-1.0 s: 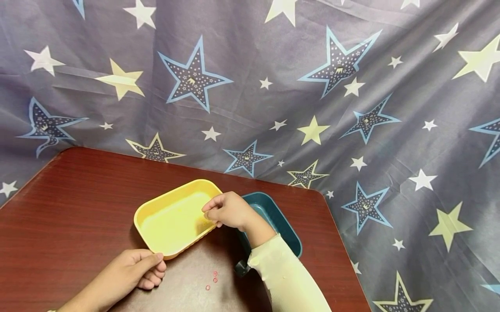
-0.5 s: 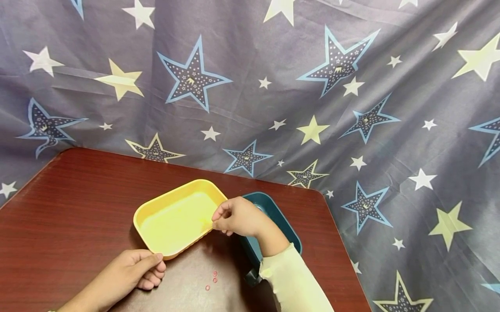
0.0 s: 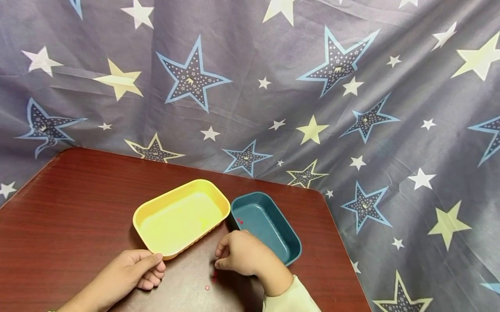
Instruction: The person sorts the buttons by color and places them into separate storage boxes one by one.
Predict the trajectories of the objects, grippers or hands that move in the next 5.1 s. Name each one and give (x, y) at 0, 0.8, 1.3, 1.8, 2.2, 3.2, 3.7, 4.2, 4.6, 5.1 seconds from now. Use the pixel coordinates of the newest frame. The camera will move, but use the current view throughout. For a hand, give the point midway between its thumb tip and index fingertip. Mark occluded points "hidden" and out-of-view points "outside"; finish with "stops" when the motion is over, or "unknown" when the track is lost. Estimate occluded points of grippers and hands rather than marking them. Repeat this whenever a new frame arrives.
small red button: (214, 280) hidden hidden hidden hidden (216, 268) (234, 247) (248, 230) (256, 223) (254, 226)
right hand: (213, 263) (213, 283) (212, 282) (210, 285) (212, 285) (214, 266) (230, 244) (243, 228) (249, 221) (252, 222)

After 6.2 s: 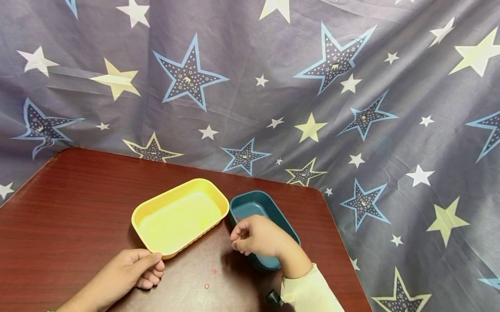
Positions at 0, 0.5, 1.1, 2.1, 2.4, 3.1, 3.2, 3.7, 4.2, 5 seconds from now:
small red button: (214, 271) (214, 271) hidden hidden hidden (210, 270) (210, 269) (213, 262) (227, 245) (247, 229)
right hand: (229, 244) (213, 262) (209, 269) (209, 273) (209, 273) (210, 270) (211, 267) (212, 261) (225, 244) (242, 228)

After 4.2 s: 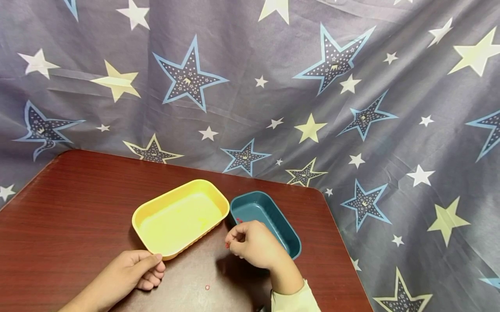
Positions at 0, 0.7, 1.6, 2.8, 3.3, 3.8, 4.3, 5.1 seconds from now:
small red button: (227, 245) (247, 229) hidden hidden (252, 233) stops
right hand: (226, 245) (243, 229) (253, 227) (219, 262) (204, 287) (205, 285) (208, 280) (208, 281)

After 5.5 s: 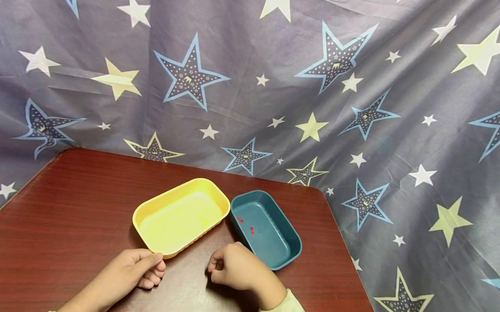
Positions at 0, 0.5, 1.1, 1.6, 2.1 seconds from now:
small red button: (208, 274) (223, 255) (247, 233) (255, 230) (256, 232)
right hand: (210, 273) (222, 255) (244, 232) (250, 228) (252, 231)

